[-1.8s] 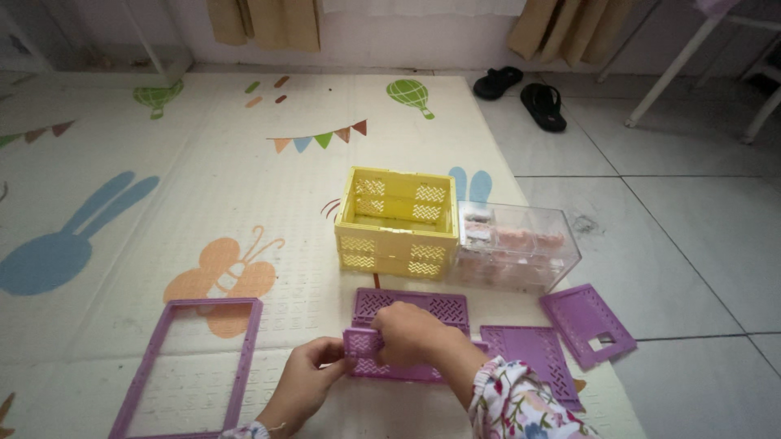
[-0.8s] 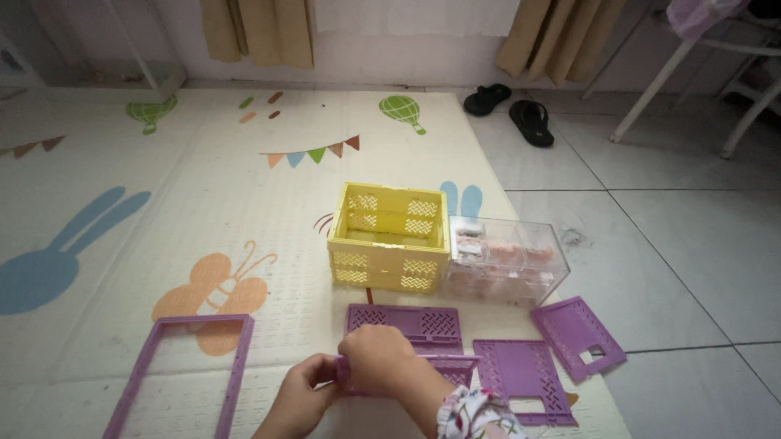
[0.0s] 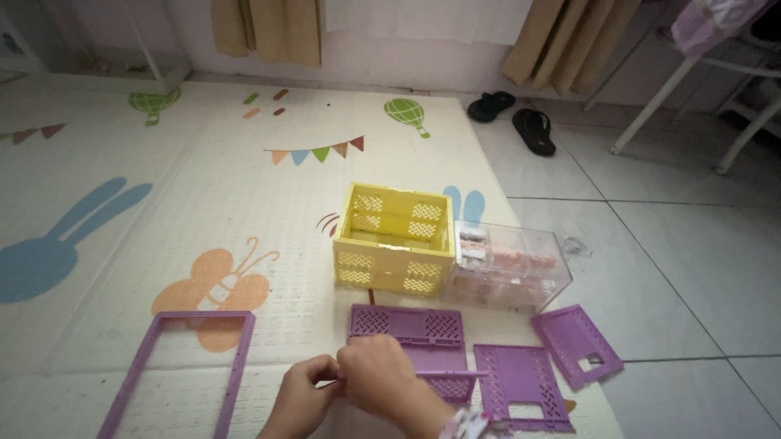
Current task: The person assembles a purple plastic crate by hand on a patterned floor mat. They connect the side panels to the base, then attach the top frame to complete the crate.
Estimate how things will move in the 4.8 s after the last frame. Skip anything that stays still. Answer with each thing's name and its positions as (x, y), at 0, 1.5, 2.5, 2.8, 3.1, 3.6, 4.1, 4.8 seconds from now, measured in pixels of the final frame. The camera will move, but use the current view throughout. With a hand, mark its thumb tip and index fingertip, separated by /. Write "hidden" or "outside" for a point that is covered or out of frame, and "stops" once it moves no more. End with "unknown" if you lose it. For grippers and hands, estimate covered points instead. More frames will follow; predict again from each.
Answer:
purple crate base with hinged long sides: (421, 357) (404, 375) (426, 381) (416, 387) (404, 381) (398, 381) (384, 380) (388, 384)
purple end panel with handle slot: (521, 387) (521, 387) (521, 387) (521, 387) (528, 394) (546, 341) (452, 361) (438, 362)
left hand: (344, 384)/(343, 380) (366, 417)/(372, 411) (409, 353)/(409, 296) (389, 351)/(391, 333) (375, 323)/(380, 319) (369, 336)/(382, 316) (364, 338)/(385, 318) (370, 338)/(379, 306)
right hand: (343, 385)/(356, 373) (423, 336)/(413, 327) (417, 329)/(408, 317) (484, 314)/(493, 327) (505, 419)/(531, 346) (534, 346)/(514, 294) (448, 351)/(433, 326) (429, 326)/(431, 312)

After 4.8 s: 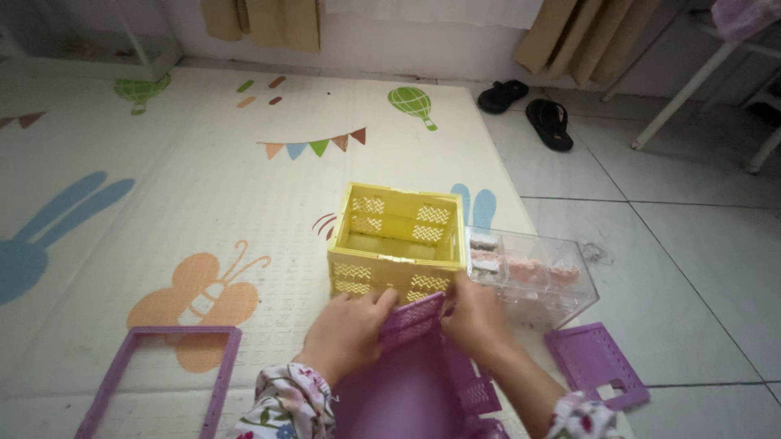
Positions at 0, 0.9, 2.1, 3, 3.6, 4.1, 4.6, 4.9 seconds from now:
purple crate base with hinged long sides: (400, 384) (416, 392) (406, 387) (391, 371) (395, 389) (406, 393) (412, 392) (406, 394)
purple end panel with handle slot: (467, 372) (475, 341) (459, 356) (462, 375) (467, 368) (457, 358) (457, 345) (452, 348)
left hand: (381, 334)/(392, 300) (408, 384)/(436, 356) (403, 390)/(439, 386) (438, 409)/(436, 375) (433, 418)/(427, 382) (421, 428)/(424, 359) (425, 428)/(444, 352) (415, 427)/(451, 358)
right hand: (444, 322)/(446, 307) (467, 338)/(475, 331) (461, 354)/(453, 355) (484, 359)/(443, 355) (465, 380)/(436, 347) (458, 337)/(443, 309) (451, 329)/(449, 312) (450, 344)/(439, 316)

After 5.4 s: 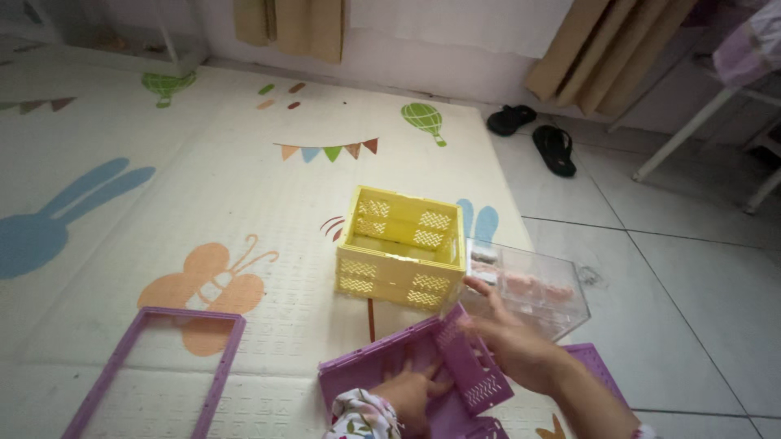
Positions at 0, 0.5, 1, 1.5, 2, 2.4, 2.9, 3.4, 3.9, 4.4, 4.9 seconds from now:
purple crate base with hinged long sides: (400, 384) (399, 386) (409, 382) (406, 380) (414, 380) (432, 385) (430, 384) (447, 390) (426, 391) stops
purple end panel with handle slot: (471, 362) (474, 361) (476, 366) (477, 358) (467, 349) (467, 343) (468, 338) (485, 363) stops
second purple end panel with handle slot: (592, 372) (592, 372) (592, 372) (592, 372) (592, 372) (592, 372) (592, 372) (592, 372) (598, 377) (560, 335) (415, 332)
left hand: outside/(455, 379) outside/(454, 380) (418, 388)/(420, 374) (365, 336)/(345, 354) (387, 354)/(379, 335) (442, 323)/(456, 308) (445, 329)/(457, 314) (451, 333)/(452, 285) (319, 317)/(317, 297) (360, 278)/(389, 321) (382, 327)/(394, 316)
right hand: (462, 322)/(466, 294) (476, 307)/(446, 343) (473, 338)/(471, 323) (473, 331)/(472, 325) (464, 331)/(464, 335) (464, 332)/(459, 311) (467, 337)/(464, 325) (504, 349)/(494, 335) (578, 399)/(599, 382) (520, 303)/(528, 300) (420, 331)/(433, 288)

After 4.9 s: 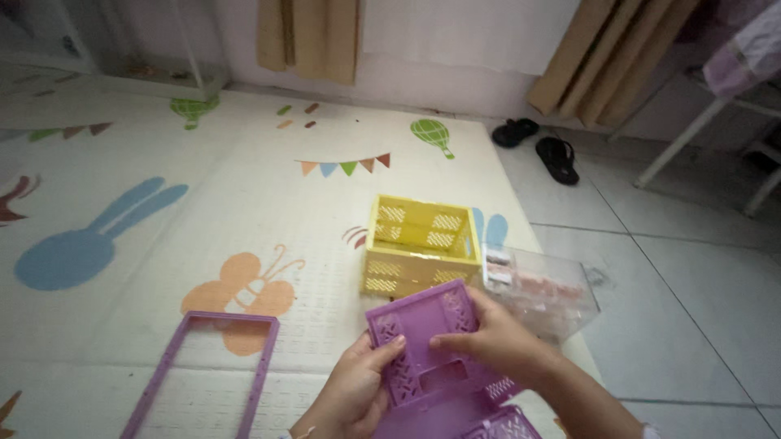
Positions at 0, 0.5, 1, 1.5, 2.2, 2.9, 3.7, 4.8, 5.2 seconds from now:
purple crate base with hinged long sides: (445, 412) (439, 401) (436, 411) (452, 398) (451, 390) (456, 378) (450, 370) (458, 365) (451, 366)
second purple end panel with handle slot: (427, 341) (449, 346) (448, 371) (427, 358) (423, 368) (404, 379) (403, 374) (404, 378) (391, 383)
left hand: (395, 339)/(406, 329) (376, 396)/(363, 370) (375, 377)/(370, 366) (391, 386)/(382, 377) (389, 417)/(392, 392) (382, 389)/(378, 375) (378, 387)/(377, 376) (381, 391)/(386, 380) (378, 395)/(388, 390)
right hand: (431, 341)/(442, 302) (447, 341)/(429, 319) (441, 354)/(439, 345) (420, 351)/(424, 341) (431, 345)/(432, 341) (397, 346)/(393, 356) (391, 357)/(386, 372) (393, 348)/(392, 364) (380, 361)/(377, 372)

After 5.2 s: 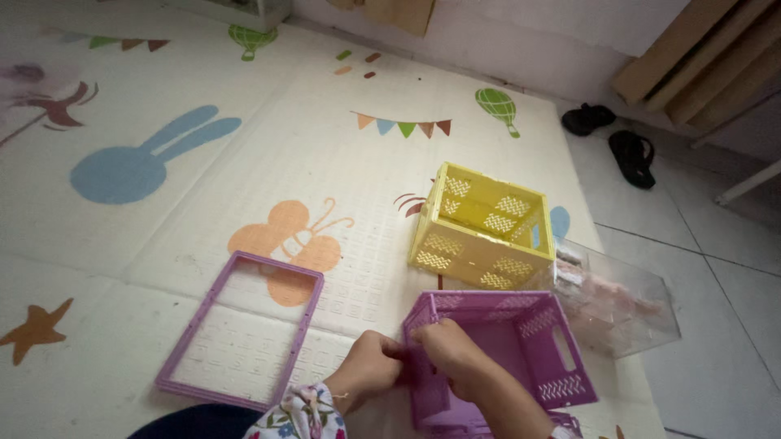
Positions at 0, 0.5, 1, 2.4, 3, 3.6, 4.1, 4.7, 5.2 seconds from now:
second purple end panel with handle slot: (423, 360) (421, 356) (420, 363) (415, 375) (418, 354) (417, 336) (416, 339) (418, 340) (426, 342)
left hand: (407, 369)/(416, 365) (410, 323)/(427, 296) (402, 332)/(417, 302) (422, 338)/(422, 308) (409, 302)/(397, 312) (444, 375)/(436, 331) (435, 369)/(423, 373) (439, 356)/(424, 364) (388, 410)/(398, 396)
right hand: (417, 336)/(412, 347) (415, 321)/(411, 330) (416, 335)/(410, 343) (412, 330)/(419, 332) (453, 379)/(435, 366) (441, 410)/(444, 405) (441, 410)/(430, 393) (446, 416)/(446, 397) (445, 410)/(434, 388)

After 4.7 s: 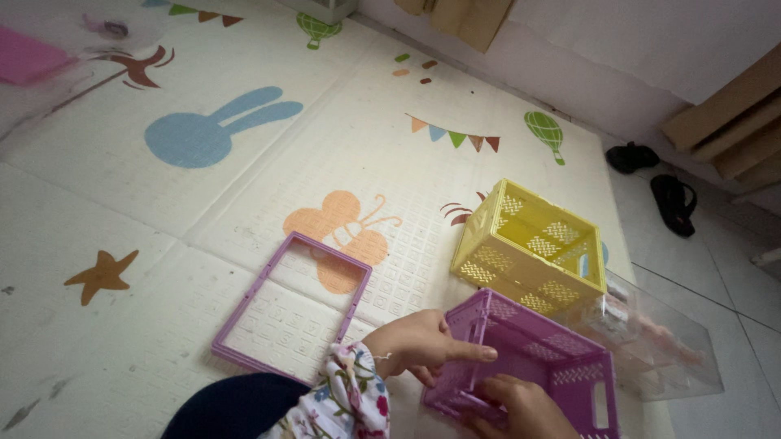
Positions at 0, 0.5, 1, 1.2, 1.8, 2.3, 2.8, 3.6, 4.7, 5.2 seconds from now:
purple crate base with hinged long sides: (519, 368) (524, 371) (528, 366) (530, 367) (529, 369) (530, 372) (531, 364) (522, 345) (541, 359) (534, 356)
purple end panel with handle slot: (587, 399) (587, 399) (587, 399) (587, 399) (587, 399) (587, 399) (587, 399) (612, 353) (627, 374) (617, 370)
second purple end panel with handle slot: (461, 339) (465, 344) (469, 334) (469, 335) (470, 341) (470, 341) (472, 333) (448, 315) (495, 336) (495, 336)
left hand: (490, 358)/(466, 363) (423, 403)/(434, 391) (442, 383)/(445, 371) (436, 382)/(441, 375) (436, 392)/(442, 379) (437, 390)/(435, 379) (433, 356)/(440, 347) (467, 349)/(433, 318) (604, 437)/(586, 423) (590, 429)/(584, 419)
right hand: (474, 420)/(475, 402) (475, 414)/(465, 390) (476, 404)/(458, 383) (462, 394)/(449, 376) (465, 404)/(453, 390) (488, 411)/(457, 399) (523, 425)/(499, 372) (600, 406)/(595, 344) (609, 392)/(600, 406) (600, 395)/(592, 413)

